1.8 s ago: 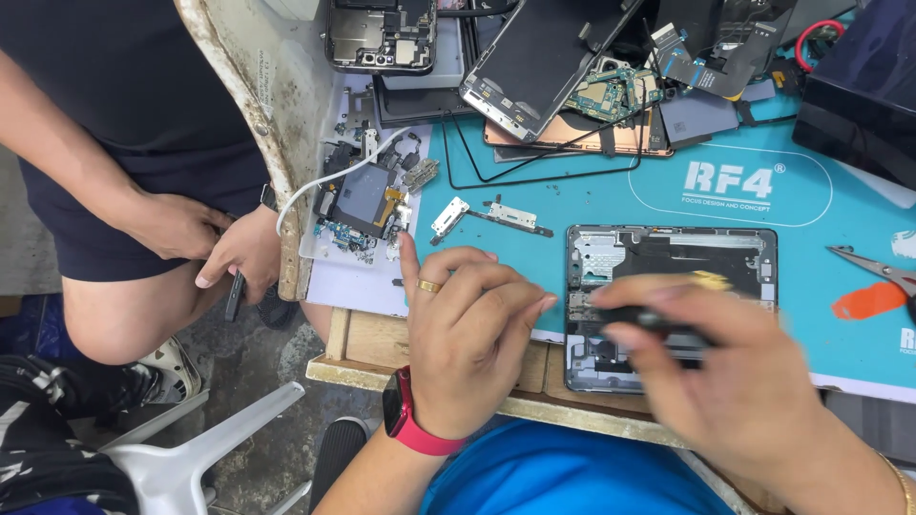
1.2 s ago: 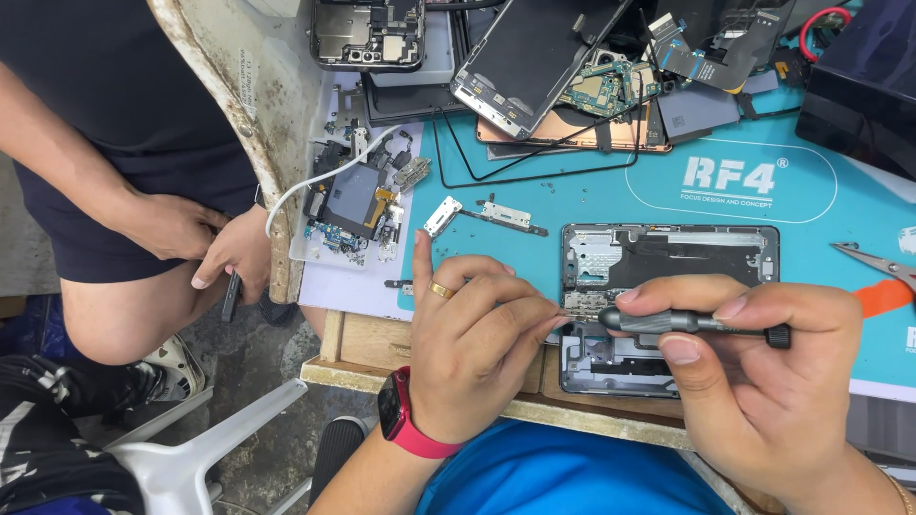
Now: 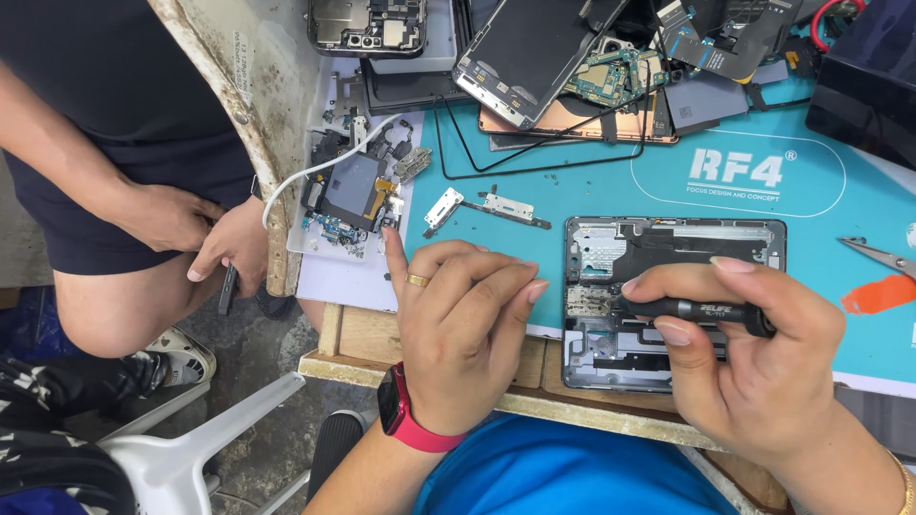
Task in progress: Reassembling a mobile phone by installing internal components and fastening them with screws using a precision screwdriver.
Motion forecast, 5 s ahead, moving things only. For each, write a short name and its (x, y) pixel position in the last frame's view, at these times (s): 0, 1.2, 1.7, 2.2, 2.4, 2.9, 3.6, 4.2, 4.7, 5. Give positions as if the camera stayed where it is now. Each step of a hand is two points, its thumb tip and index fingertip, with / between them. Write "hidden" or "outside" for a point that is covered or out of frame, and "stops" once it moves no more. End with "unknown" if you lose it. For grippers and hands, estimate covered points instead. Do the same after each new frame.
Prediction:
dark grey precision screwdriver: (690, 310) (629, 297) (628, 300) (624, 307) (641, 297) (673, 307) (661, 301) (605, 298) (612, 296) (610, 291)
left hand: (537, 281)/(534, 280) (545, 288)/(542, 297) (547, 296)/(544, 291) (556, 295)/(539, 312) (557, 296)/(539, 312) (557, 301)/(542, 312) (542, 288)/(550, 288) (562, 304)/(546, 288) stops
right hand: (673, 319)/(720, 265) (620, 316)/(633, 275) (607, 320)/(637, 283) (598, 326)/(637, 289) (615, 319)/(644, 266) (655, 324)/(724, 294) (643, 314)/(677, 260) (621, 309)/(577, 265) (632, 310)/(598, 280) (596, 315)/(621, 272)

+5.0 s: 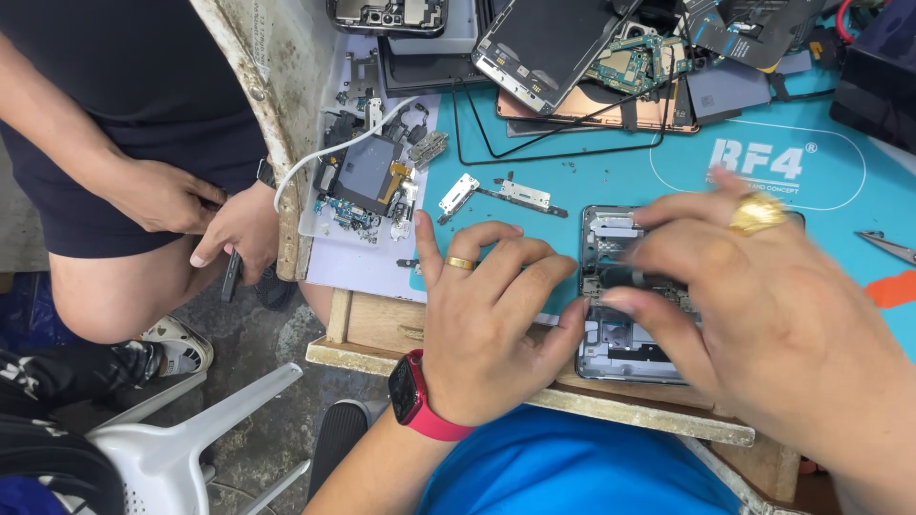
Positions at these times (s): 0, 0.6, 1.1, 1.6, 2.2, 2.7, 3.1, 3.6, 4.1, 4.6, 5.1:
dark grey precision screwdriver: (633, 279) (634, 280) (719, 176) (705, 185) (704, 295) (709, 295) (706, 296) (728, 292) (714, 288) (678, 288) (674, 286)
left hand: (579, 292)/(567, 277) (582, 293)/(568, 277) (580, 290)/(564, 280) (564, 278)/(559, 276) (579, 279)/(572, 284) (579, 281)/(572, 285) (577, 282)/(572, 283) (578, 276)/(564, 284) (573, 276)/(566, 283) (580, 287)/(585, 299) (582, 288)/(586, 299)
right hand: (616, 304)/(646, 260) (621, 302)/(638, 263) (721, 179)/(773, 174) (711, 184)/(757, 183) (715, 308)/(759, 292) (718, 309)/(767, 293) (716, 309)/(758, 287) (739, 308)/(787, 291) (708, 299)/(741, 247) (686, 303)/(695, 281) (671, 301)/(697, 278)

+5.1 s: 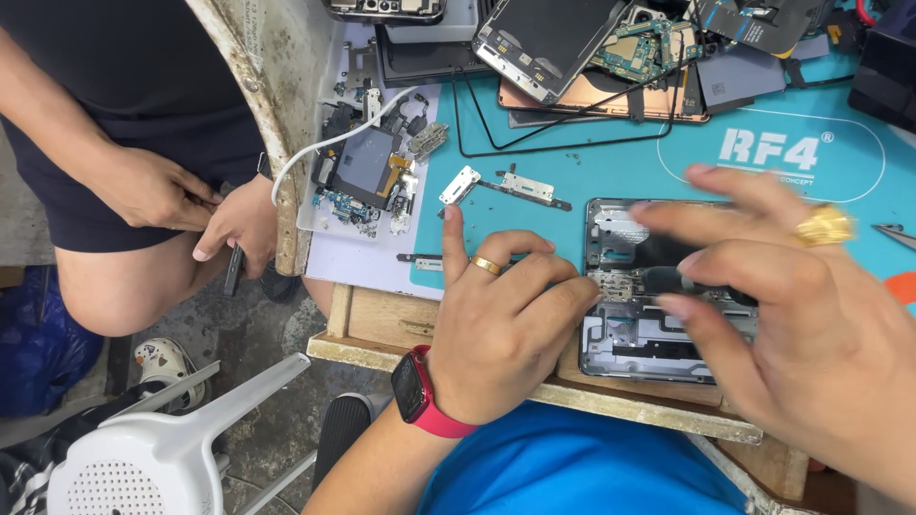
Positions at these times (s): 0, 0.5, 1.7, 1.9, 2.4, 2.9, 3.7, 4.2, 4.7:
dark grey precision screwdriver: (680, 282) (684, 277) (726, 303) (723, 304) (717, 300) (689, 304) (643, 295) (636, 299) (633, 303)
left hand: (585, 283)/(589, 295) (584, 283)/(586, 294) (592, 293)/(567, 300) (590, 294)/(567, 302) (591, 292)/(566, 296) (644, 401)/(608, 255) (642, 404)/(589, 236) stops
right hand: (676, 297)/(703, 273) (694, 298)/(705, 272) (721, 320)/(789, 300) (718, 321)/(783, 297) (709, 320)/(779, 288) (673, 323)/(697, 262) (615, 324)/(660, 271) (624, 335)/(660, 270) (619, 333)/(657, 288)

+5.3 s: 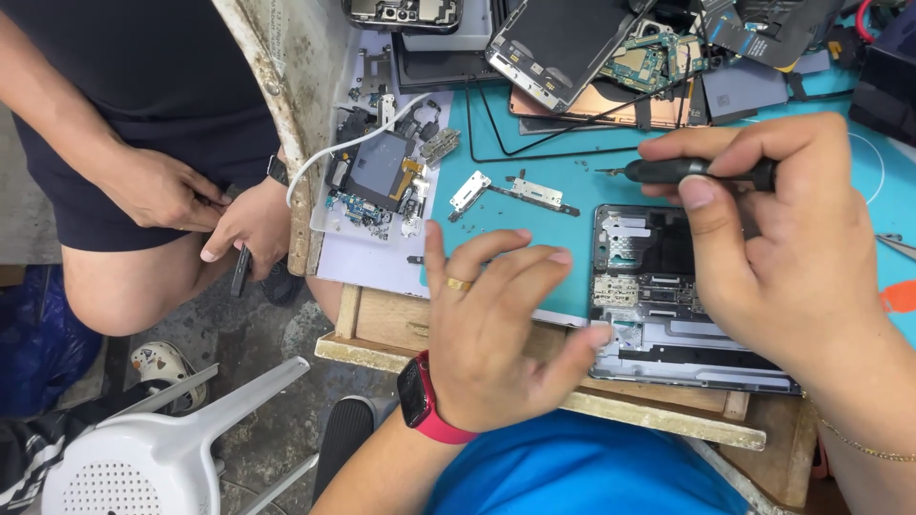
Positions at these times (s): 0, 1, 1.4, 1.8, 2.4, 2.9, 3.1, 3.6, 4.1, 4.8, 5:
dark grey precision screwdriver: (694, 172) (731, 282) (736, 288) (731, 288) (764, 307) (682, 315) (673, 312) (687, 307) (676, 309) (687, 306) (679, 309)
left hand: (605, 329)/(565, 270) (584, 286)/(594, 287) (597, 288)/(588, 285) (597, 289)/(587, 285) (595, 290)/(599, 291) (601, 294)/(601, 297) (599, 295)/(601, 296) (595, 294)/(600, 296) (597, 294)/(599, 295) (604, 296)/(602, 295) (607, 295)/(602, 293)
right hand: (698, 176)/(739, 170) (754, 293)/(785, 262) (760, 299)/(794, 274) (752, 301)/(788, 275) (767, 324)/(797, 271) (706, 343)/(682, 312) (682, 332)/(693, 312) (661, 329)/(701, 286) (653, 346)/(716, 286) (650, 341)/(726, 285) (658, 342)/(709, 293)

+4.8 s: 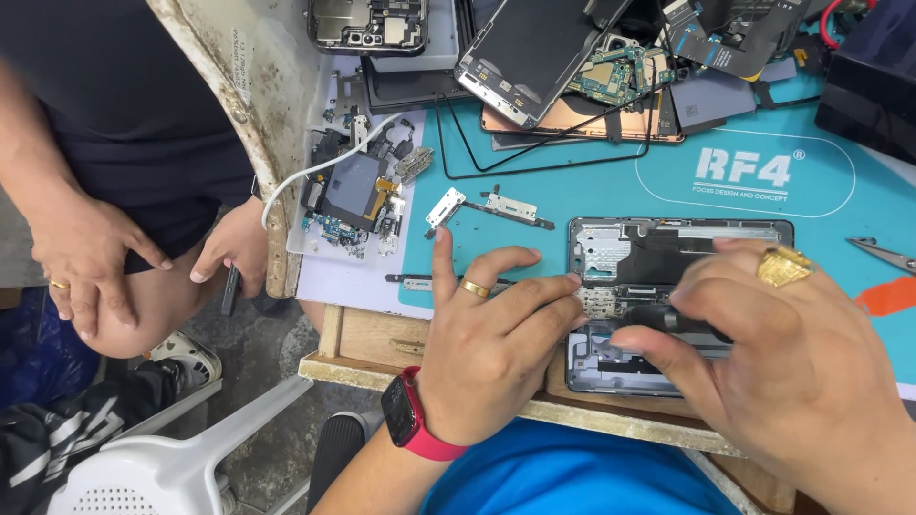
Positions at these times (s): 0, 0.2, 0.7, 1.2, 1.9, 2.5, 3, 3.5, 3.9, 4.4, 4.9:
dark grey precision screwdriver: (661, 318) (651, 323) (754, 320) (703, 331) (702, 330) (728, 326) (682, 328) (641, 323) (632, 326) stops
right hand: (628, 353)/(698, 296) (633, 355)/(678, 307) (721, 339)/(795, 314) (688, 348)/(752, 313) (680, 349)/(730, 307) (708, 342)/(773, 303) (670, 349)/(684, 301) (633, 357)/(654, 311) (639, 346)/(644, 328) (640, 350)/(643, 331) (633, 345)/(652, 320)

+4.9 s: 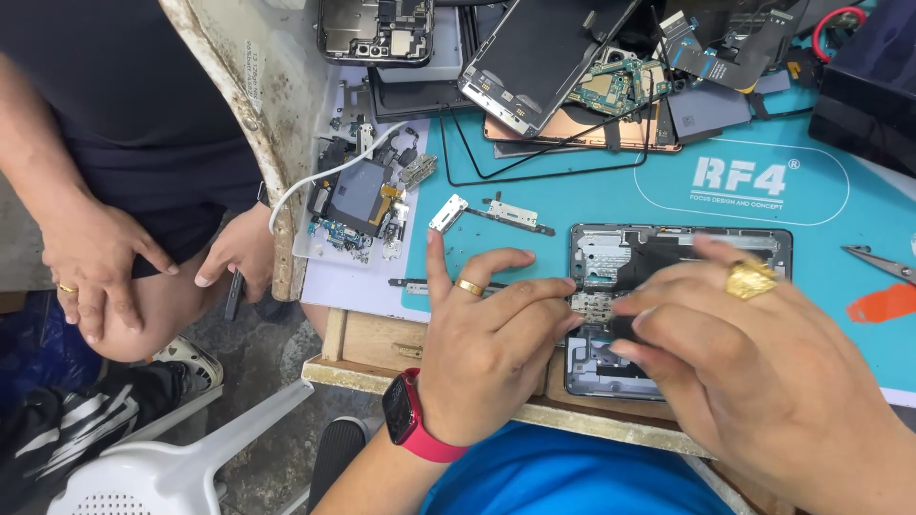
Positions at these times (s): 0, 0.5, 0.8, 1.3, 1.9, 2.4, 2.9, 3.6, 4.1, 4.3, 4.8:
dark grey precision screwdriver: (630, 328) (723, 333) (691, 339) (687, 339) (702, 334) (728, 311) (642, 310) (648, 298) (659, 291) (649, 296) (697, 312)
right hand: (632, 348)/(650, 323) (719, 349)/(778, 323) (682, 356)/(726, 328) (679, 355)/(720, 326) (691, 352)/(736, 320) (707, 317)/(757, 268) (663, 334)/(647, 309) (660, 317)/(658, 281) (622, 309)/(682, 280) (628, 315)/(671, 271) (654, 324)/(725, 308)

